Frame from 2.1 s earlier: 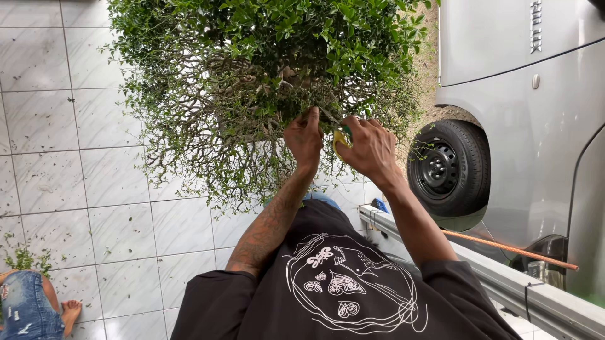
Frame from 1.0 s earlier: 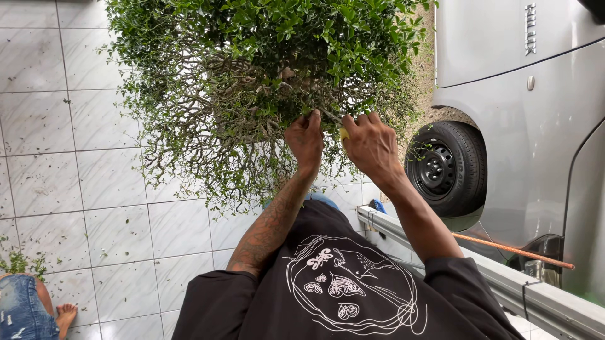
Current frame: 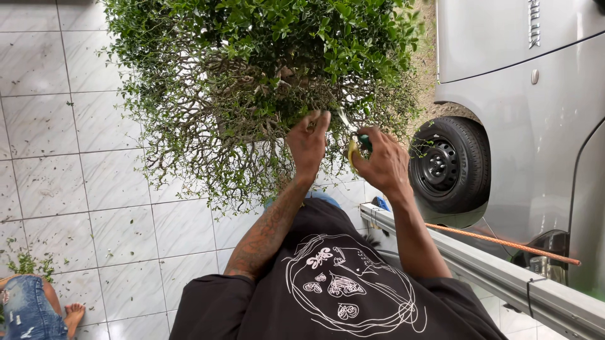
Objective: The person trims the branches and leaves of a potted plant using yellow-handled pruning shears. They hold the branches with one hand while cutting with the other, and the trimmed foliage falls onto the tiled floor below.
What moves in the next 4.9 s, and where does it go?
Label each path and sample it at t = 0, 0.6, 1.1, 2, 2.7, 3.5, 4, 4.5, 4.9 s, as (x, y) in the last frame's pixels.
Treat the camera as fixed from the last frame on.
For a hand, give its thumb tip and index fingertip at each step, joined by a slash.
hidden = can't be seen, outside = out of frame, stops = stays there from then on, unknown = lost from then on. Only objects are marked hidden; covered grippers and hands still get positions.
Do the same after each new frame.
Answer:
yellow-handled pruning shears: (354, 138) (345, 144) (350, 141) (347, 155) (350, 139) (352, 135) (352, 131) (355, 131) (357, 141)
left hand: (325, 113)/(324, 116) (324, 121)/(326, 123) (325, 120)/(327, 123) (326, 120)/(328, 123) (325, 120)/(326, 119) (323, 114)/(325, 116) (319, 111)/(321, 111) (316, 115)/(316, 117) (315, 123)/(322, 125)
right hand: (354, 149)/(358, 134) (342, 150)/(344, 138) (347, 148)/(351, 139) (335, 162)/(345, 147) (351, 152)/(355, 136) (355, 144)/(357, 129) (358, 138)/(356, 126) (357, 142)/(358, 122) (360, 147)/(360, 129)

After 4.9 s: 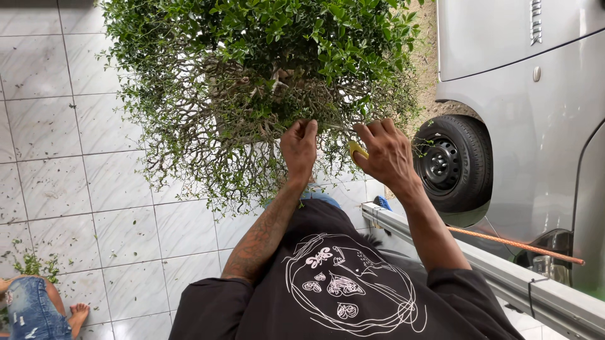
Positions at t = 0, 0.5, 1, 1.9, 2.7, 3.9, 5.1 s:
yellow-handled pruning shears: (354, 142) (346, 136) (367, 134) (363, 148) (345, 145) (338, 148) (350, 155)
left hand: (312, 124)/(318, 126) (317, 122)/(320, 126) (314, 123)/(315, 123) (320, 112)/(327, 116) (327, 120)/(329, 123) (327, 120)/(327, 117) (325, 124)/(328, 125)
right hand: (357, 148)/(357, 130) (345, 139)/(348, 124) (359, 142)/(371, 125) (352, 155)/(366, 141) (344, 153)/(347, 137) (334, 154)/(337, 139) (340, 153)/(350, 142)

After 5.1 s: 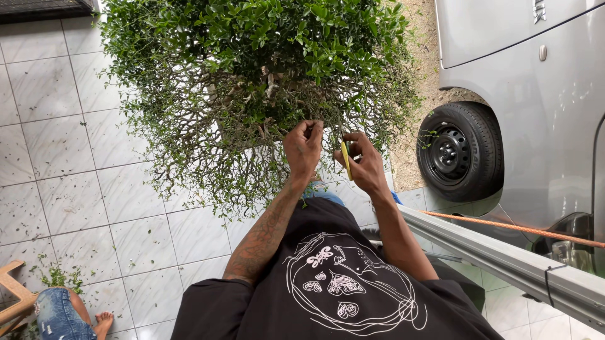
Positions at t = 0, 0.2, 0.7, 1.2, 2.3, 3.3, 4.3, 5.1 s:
yellow-handled pruning shears: (345, 154) (346, 149) (329, 144) (367, 146) (409, 153) (313, 135) (314, 120) (317, 118)
left hand: (319, 124)/(322, 125) (318, 127)/(321, 128) (322, 127)/(323, 134) (349, 193)/(360, 175) (382, 181)/(373, 178) (300, 107)/(289, 95) (294, 109)/(293, 101) (296, 107)/(294, 102)
right hand: (334, 153)/(345, 140) (342, 153)/(348, 141) (330, 148)/(337, 130) (359, 141)/(374, 128) (406, 143)/(410, 146) (309, 144)/(316, 136) (313, 129)/(322, 121) (317, 130)/(323, 121)

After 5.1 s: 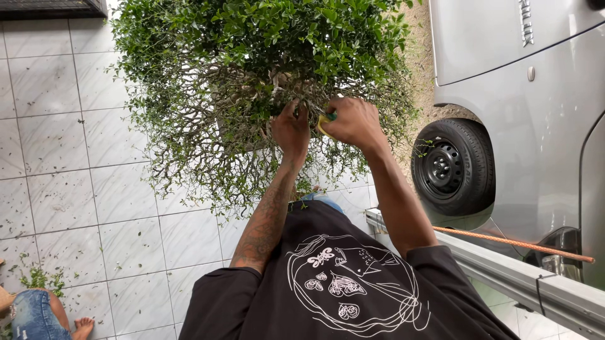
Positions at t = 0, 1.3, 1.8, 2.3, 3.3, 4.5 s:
yellow-handled pruning shears: (322, 116) (335, 128) (357, 154) (342, 155) (343, 162) (319, 153)
left hand: (303, 105)/(301, 101) (304, 110)/(303, 106) (293, 138)/(294, 142) (300, 138)/(303, 138) (321, 172)/(312, 174) (295, 130)/(292, 128)
right hand: (322, 127)/(328, 120) (333, 137)/(336, 131) (350, 162)/(353, 145) (342, 166)/(345, 149) (340, 170)/(345, 155) (317, 163)/(323, 150)

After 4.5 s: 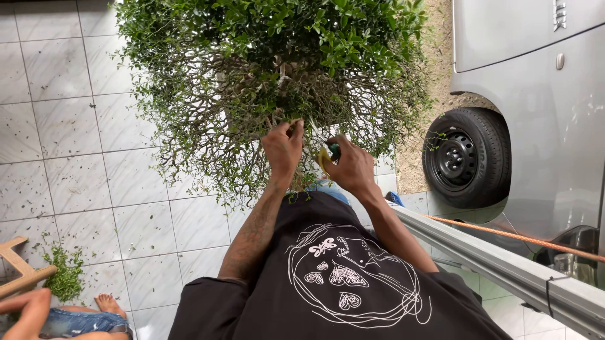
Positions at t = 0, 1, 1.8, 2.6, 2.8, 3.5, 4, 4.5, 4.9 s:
yellow-handled pruning shears: (324, 147) (319, 143) (337, 151) (336, 158) (338, 160) (309, 135) (306, 132) (315, 126) (312, 126)
left hand: (299, 124)/(296, 122) (298, 124)/(296, 124) (285, 120)/(285, 124) (305, 127)/(290, 110) (291, 130)/(294, 140) (293, 112)/(291, 111) stops
right hand: (322, 158)/(328, 145) (318, 156)/(326, 138) (328, 158)/(341, 145) (334, 169)/(340, 151) (334, 163)/(341, 150) (306, 140)/(317, 123) (302, 137)/(313, 125) (316, 134)/(319, 125) (312, 137)/(315, 122)

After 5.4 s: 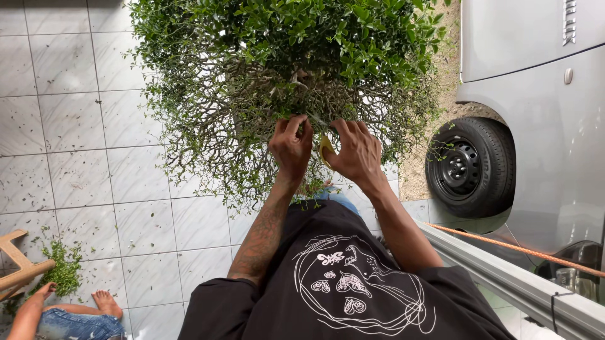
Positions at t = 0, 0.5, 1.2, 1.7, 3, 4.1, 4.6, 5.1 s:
yellow-handled pruning shears: (326, 137) (329, 132) (330, 134) (325, 136) (324, 141) (338, 145) stops
right hand: (322, 146)/(333, 128) (329, 142)/(331, 127) (332, 144)/(333, 133) (323, 142)/(329, 129) (324, 150)/(332, 130) (333, 152)/(341, 140) stops

